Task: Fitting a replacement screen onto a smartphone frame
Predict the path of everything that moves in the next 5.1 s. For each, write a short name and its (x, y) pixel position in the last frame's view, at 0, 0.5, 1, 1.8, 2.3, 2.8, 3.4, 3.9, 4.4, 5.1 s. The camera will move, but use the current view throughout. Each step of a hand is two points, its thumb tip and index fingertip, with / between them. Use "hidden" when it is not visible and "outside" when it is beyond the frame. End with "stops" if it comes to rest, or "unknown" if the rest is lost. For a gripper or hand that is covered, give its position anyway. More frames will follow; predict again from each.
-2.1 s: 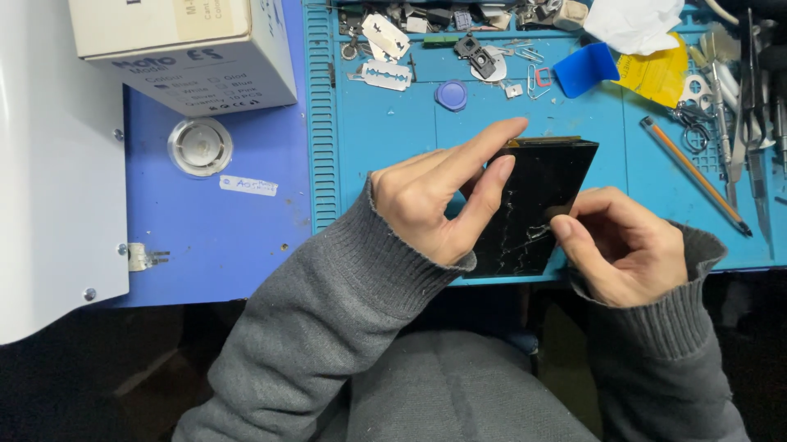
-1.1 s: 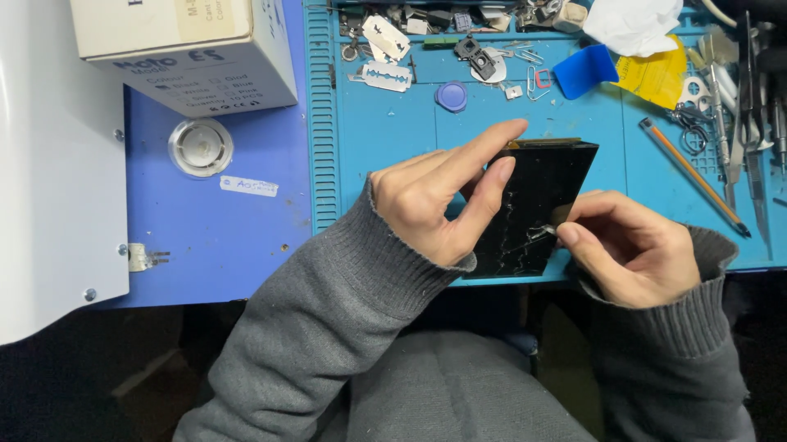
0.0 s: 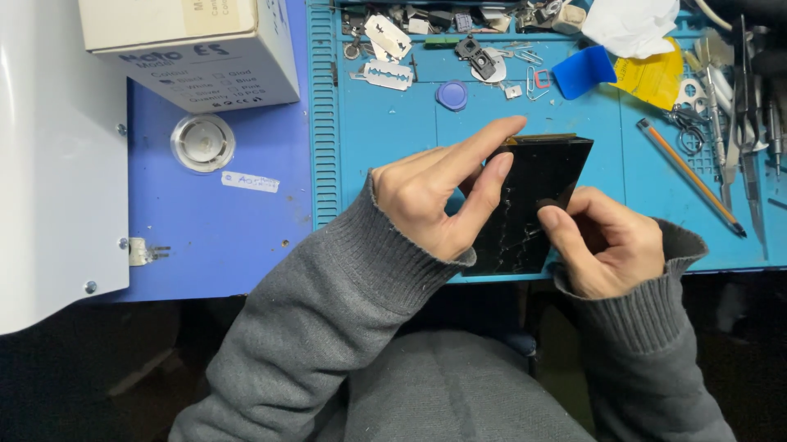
left hand: (498, 155)/(514, 121) (500, 157)/(516, 124) (500, 155)/(515, 122) (495, 153)/(515, 120) (490, 152)/(515, 118) (490, 151)/(517, 117) (490, 161)/(520, 120) (542, 226)/(505, 167) (538, 240)/(511, 166) (535, 229)/(504, 150)
right hand: (550, 209)/(563, 237) (557, 225)/(557, 214) (544, 232)/(549, 215) (542, 211)/(555, 221) (547, 207)/(555, 214) (552, 220)/(555, 210) (558, 219)/(559, 211) (561, 223)/(561, 218) (560, 222)/(562, 225) (565, 238)/(566, 211)

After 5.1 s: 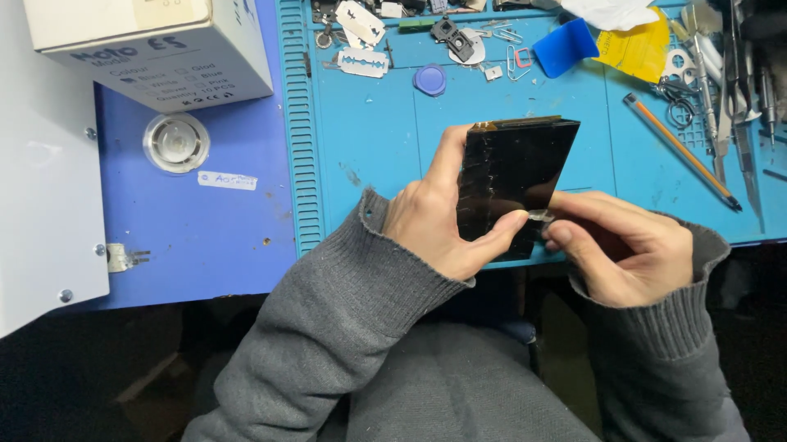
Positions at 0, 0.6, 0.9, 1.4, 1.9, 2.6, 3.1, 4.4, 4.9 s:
left hand: (519, 216)/(484, 137) (542, 218)/(499, 111) (530, 221)/(503, 113) (552, 230)/(502, 115) (519, 219)/(494, 126) (524, 218)/(483, 132) (528, 241)/(483, 132) (514, 226)/(478, 125) (525, 217)/(491, 135)
right hand: (552, 224)/(553, 196) (551, 220)/(556, 214) (553, 223)/(549, 207) (546, 217)/(550, 210) (560, 211)/(552, 199) (539, 228)/(549, 203) (536, 214)/(545, 205) (543, 202)/(546, 206) (553, 215)/(545, 203)

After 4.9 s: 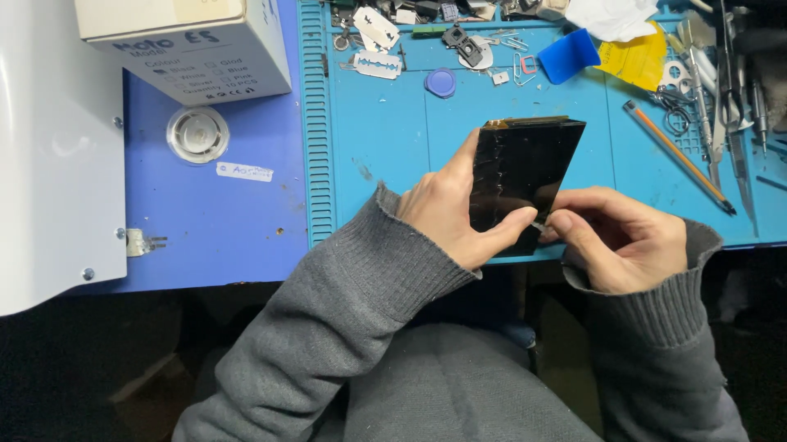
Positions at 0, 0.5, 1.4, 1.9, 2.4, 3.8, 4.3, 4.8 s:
left hand: (531, 211)/(499, 134) (526, 202)/(512, 153) (524, 200)/(509, 165) (532, 226)/(519, 170) (517, 221)/(503, 189) (520, 219)/(499, 199) (538, 209)/(529, 157) (516, 229)/(505, 181)
right hand: (557, 212)/(550, 201) (541, 223)/(548, 208) (536, 224)/(545, 199) (530, 213)/(546, 200) (540, 193)/(549, 209) (546, 208)/(547, 202) (535, 227)/(541, 205) (543, 211)/(546, 206)

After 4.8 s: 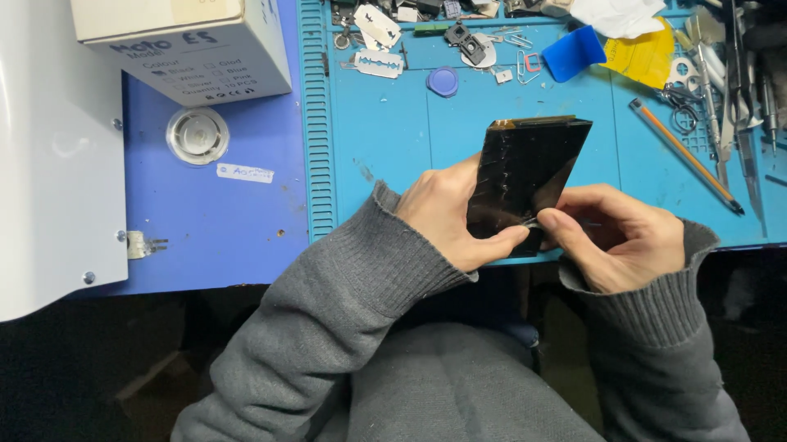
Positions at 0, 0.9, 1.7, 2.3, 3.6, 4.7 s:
black smartphone screen panel: (520, 187) (523, 188) (462, 140) (476, 149) (476, 137) (481, 136)
left hand: (520, 230)/(509, 181) (526, 212)/(505, 209) (394, 102)/(512, 59) (404, 106)/(522, 81) (416, 140)/(529, 113) (414, 124)/(540, 117)
right hand: (547, 212)/(550, 206) (559, 223)/(553, 210) (578, 149)/(513, 185) (517, 168)/(530, 202) (520, 155)/(524, 184) (521, 156)/(517, 188)

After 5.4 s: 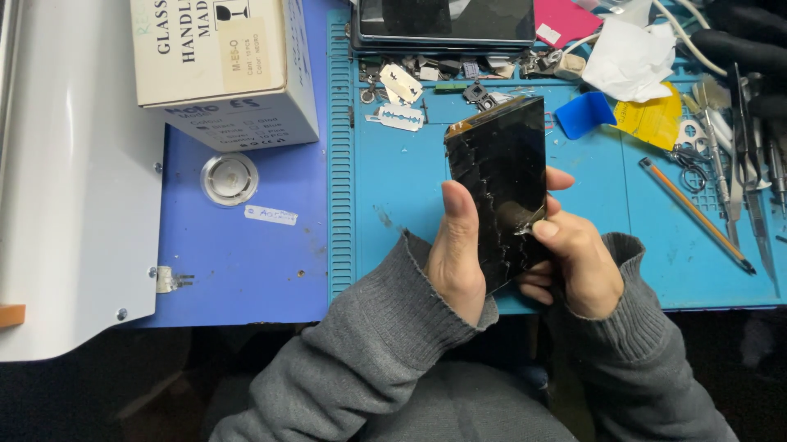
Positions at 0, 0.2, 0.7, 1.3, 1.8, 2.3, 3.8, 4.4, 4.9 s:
black smartphone screen panel: (503, 193) (505, 189) (503, 192) (502, 196) (499, 209) (498, 207) (484, 191) (485, 196) (498, 186)
left hand: (444, 187)/(558, 188) (451, 191)/(563, 186) (443, 182)/(558, 184) (439, 182)/(558, 182) (437, 180)/(562, 188) (436, 176)/(563, 186) (420, 173)/(541, 165) (425, 174)/(546, 167) (541, 195)/(552, 175)
right hand: (538, 222)/(545, 247) (553, 208)/(530, 225) (543, 223)/(544, 237) (545, 226)/(533, 234) (530, 234)/(498, 221) (529, 234)/(495, 219) (543, 220)/(510, 226) (540, 212)/(511, 212) (539, 216)/(530, 204)

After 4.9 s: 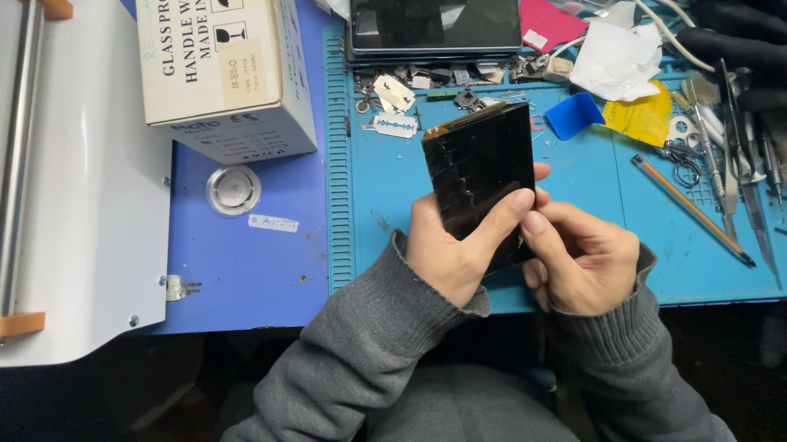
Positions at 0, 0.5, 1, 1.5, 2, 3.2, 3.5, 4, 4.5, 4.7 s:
black smartphone screen panel: (487, 188) (476, 184) (488, 194) (530, 217) (519, 226) (523, 234) (528, 234) (530, 236) (521, 247) (518, 252)
left hand: (526, 194)/(537, 175) (511, 183)/(526, 165) (525, 201)/(508, 172) (529, 228)/(513, 201) (523, 251)/(495, 186) (529, 258)/(499, 191) (521, 267)/(495, 188) (526, 256)/(500, 184) (542, 276)/(499, 215) (524, 274)/(515, 245)
right hand: (530, 216)/(522, 205) (569, 207)/(524, 190) (531, 216)/(532, 232) (560, 250)/(565, 241) (549, 259)/(558, 253) (533, 267)/(551, 234) (557, 251)/(557, 234) (541, 278)/(555, 244) (536, 280)/(544, 262) (533, 287)/(536, 268)

